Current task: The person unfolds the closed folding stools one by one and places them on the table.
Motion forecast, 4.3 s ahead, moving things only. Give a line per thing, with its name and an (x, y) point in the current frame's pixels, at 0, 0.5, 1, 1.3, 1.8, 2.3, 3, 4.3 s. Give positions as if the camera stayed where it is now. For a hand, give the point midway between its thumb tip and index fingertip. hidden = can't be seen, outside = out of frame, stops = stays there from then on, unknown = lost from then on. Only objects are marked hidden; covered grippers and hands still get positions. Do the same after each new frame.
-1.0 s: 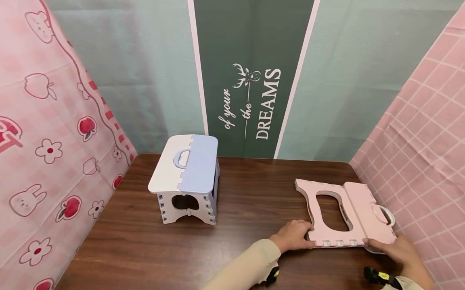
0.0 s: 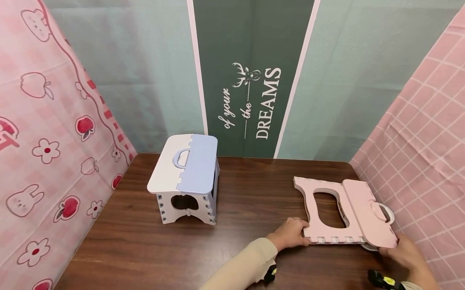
pink and white folding stool: (347, 212) (350, 210) (351, 207) (351, 205) (350, 202) (349, 199) (347, 196) (340, 187)
left hand: (317, 236) (316, 237) (316, 236) (314, 234) (314, 233) (313, 231) (312, 231) (310, 229)
right hand: (395, 247) (399, 239) (404, 235) (406, 232) (406, 231) (404, 228) (404, 219) (393, 204)

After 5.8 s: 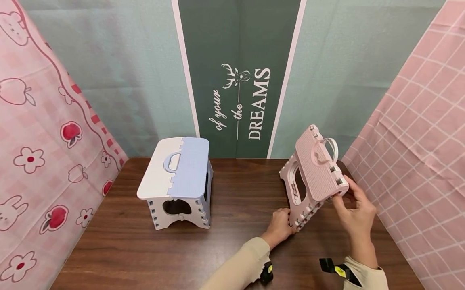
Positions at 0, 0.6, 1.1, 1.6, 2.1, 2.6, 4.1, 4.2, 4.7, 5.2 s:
pink and white folding stool: (313, 177) (304, 176) stops
left hand: (299, 223) (297, 223) (300, 219) (307, 211) (305, 212) (305, 212) (302, 212) (302, 213) (299, 213) (295, 213)
right hand: (349, 186) (334, 185) (336, 186) (333, 186) (333, 186) (330, 196) (312, 211) (313, 211) (318, 212) (320, 212)

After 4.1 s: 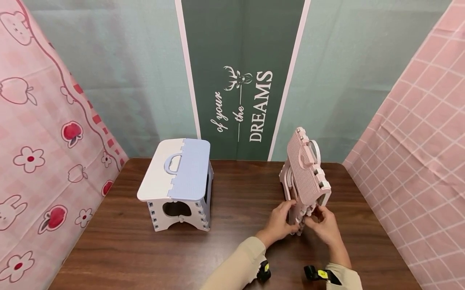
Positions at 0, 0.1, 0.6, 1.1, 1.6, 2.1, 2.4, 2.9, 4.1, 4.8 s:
left hand: (303, 216) (303, 217) (300, 217) (296, 217) (292, 217) (289, 217) (287, 216) (285, 215) stops
right hand: (313, 215) (314, 215) (319, 216) (321, 216) (324, 217) stops

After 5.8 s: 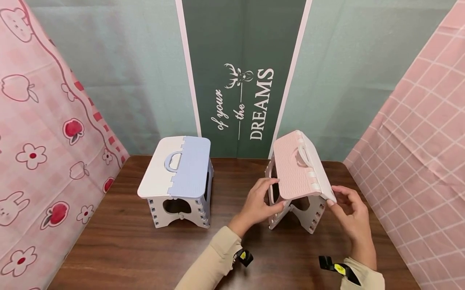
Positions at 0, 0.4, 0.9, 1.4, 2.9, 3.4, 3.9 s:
left hand: (288, 194) (298, 196) (309, 195) (308, 196) (305, 196) (302, 196) unknown
right hand: (339, 197) (334, 190) (326, 186) (326, 186) (321, 189) (319, 190) unknown

